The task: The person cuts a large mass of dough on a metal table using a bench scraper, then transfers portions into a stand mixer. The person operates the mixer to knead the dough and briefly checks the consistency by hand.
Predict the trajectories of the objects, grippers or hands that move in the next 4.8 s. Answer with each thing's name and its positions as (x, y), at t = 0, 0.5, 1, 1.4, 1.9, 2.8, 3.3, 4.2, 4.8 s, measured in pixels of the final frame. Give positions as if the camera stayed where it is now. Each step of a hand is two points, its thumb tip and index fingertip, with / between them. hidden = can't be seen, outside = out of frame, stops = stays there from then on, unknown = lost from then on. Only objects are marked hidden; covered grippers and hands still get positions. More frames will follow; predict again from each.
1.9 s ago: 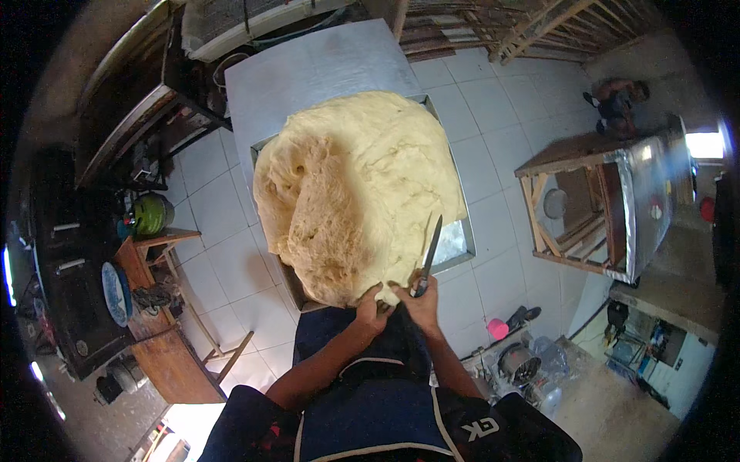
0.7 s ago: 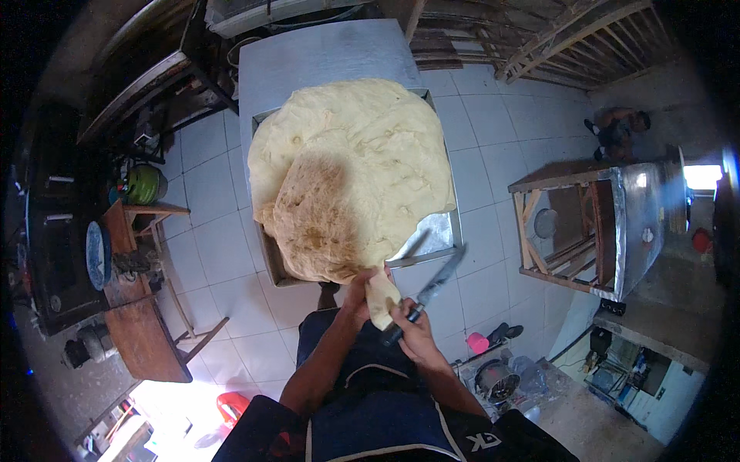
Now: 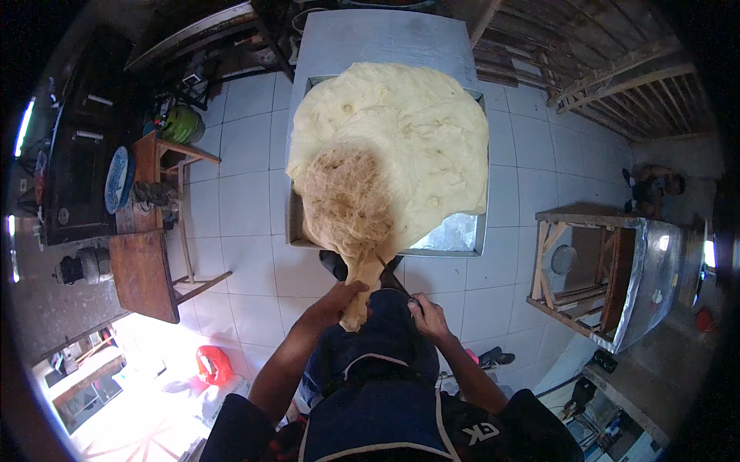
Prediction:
black-handled kitchen knife: (397, 282) (380, 235) (358, 172) (358, 172) (358, 172) (358, 172) (358, 172) (358, 172) (391, 200)
small piece of dough: (357, 305) (280, 350) (283, 382) (304, 433) hidden hidden hidden hidden hidden
left hand: (364, 287)/(368, 292) (288, 357)/(276, 339) (274, 392)/(275, 378) (337, 460)/(348, 461) (415, 459)/(421, 452) (365, 408)/(370, 400) (305, 344)/(312, 332) (348, 264)/(360, 264) (362, 254)/(355, 248)
right hand: (412, 306)/(414, 298) (361, 291)/(365, 283) (279, 387)/(273, 375) (314, 439)/(299, 428) unknown

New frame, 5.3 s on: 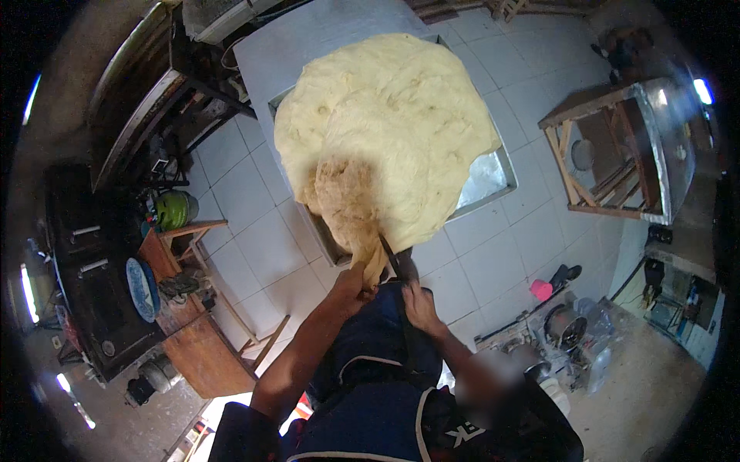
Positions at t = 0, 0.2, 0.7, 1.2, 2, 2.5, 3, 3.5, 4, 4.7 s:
black-handled kitchen knife: (393, 261) (358, 249) (366, 162) stops
small piece of dough: (370, 266) (352, 278) (291, 325) (393, 373) outside hidden hidden hidden hidden hidden
large mass of pale dough: (383, 141) (364, 151) (364, 151) (364, 151) (364, 151) (364, 151) (364, 151) (385, 132) (381, 133) (380, 127)
left hand: (365, 255)/(374, 269) (347, 273)/(354, 289) (306, 334)/(283, 327) (400, 430)/(399, 430) (526, 398)/(532, 385) (467, 430)/(469, 430) (416, 358)/(394, 355) (422, 220)/(395, 192) (422, 209)/(398, 191) (371, 221)/(333, 190)
right hand: (403, 287)/(406, 283) (378, 275)/(379, 268) (344, 255)/(333, 219) (387, 378)/(386, 373) (404, 447)/(394, 453) (393, 220)/(375, 216) (494, 222)/(489, 207) (463, 174)/(453, 126) (443, 171)/(436, 142) (423, 160)/(374, 124)

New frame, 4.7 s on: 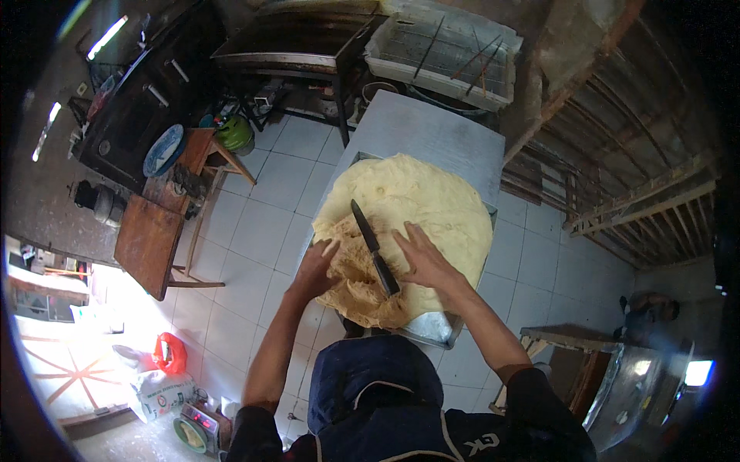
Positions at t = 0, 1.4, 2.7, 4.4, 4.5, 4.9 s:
left hand: (341, 282)/(339, 242) (377, 313)/(381, 278) (438, 285)/(442, 262) (433, 216)/(430, 196) (434, 216)/(430, 193) (437, 226)/(430, 190)
right hand: (405, 278)/(398, 230) (446, 300)/(472, 274) (415, 159)/(418, 173) (443, 227)/(450, 220) (440, 234)/(449, 225) (419, 268)/(443, 241)

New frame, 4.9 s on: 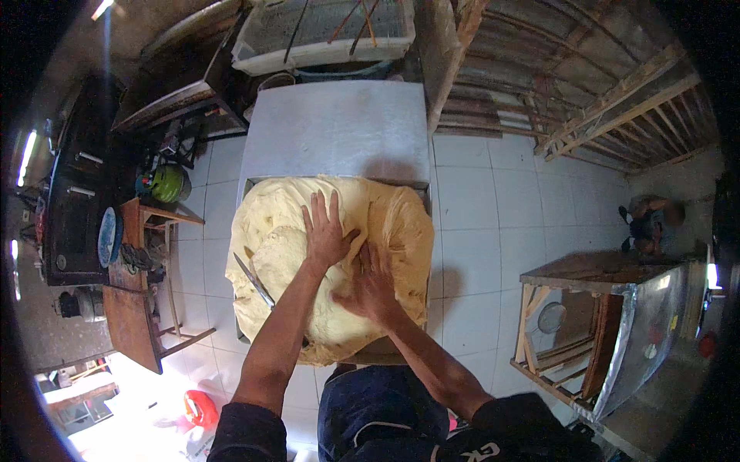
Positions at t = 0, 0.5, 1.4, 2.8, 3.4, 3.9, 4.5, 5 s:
large mass of pale dough: (332, 264) (326, 259) (312, 266) (302, 296) (302, 296) hidden hidden hidden
left hand: (357, 230)/(331, 193) (366, 234)/(349, 205) (369, 319)/(350, 296) (397, 236)/(342, 242) (229, 425)/(213, 400) outside outside/(397, 456) outside
right hand: (344, 292)/(363, 251) (360, 301)/(378, 306) (383, 309)/(397, 271) unknown

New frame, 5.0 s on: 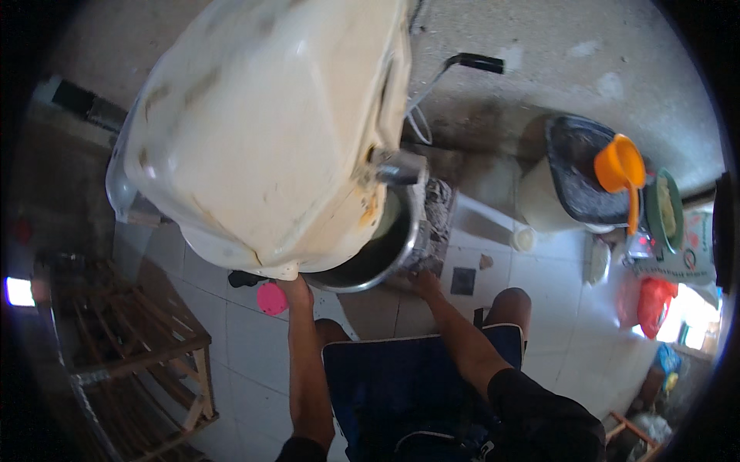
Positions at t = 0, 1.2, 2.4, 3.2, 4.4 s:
left hand: (280, 253)/(280, 244) (276, 208)/(279, 206) (275, 209)/(279, 208) stops
right hand: (409, 276)/(419, 278) (424, 168)/(429, 172) (404, 168)/(422, 180) stops

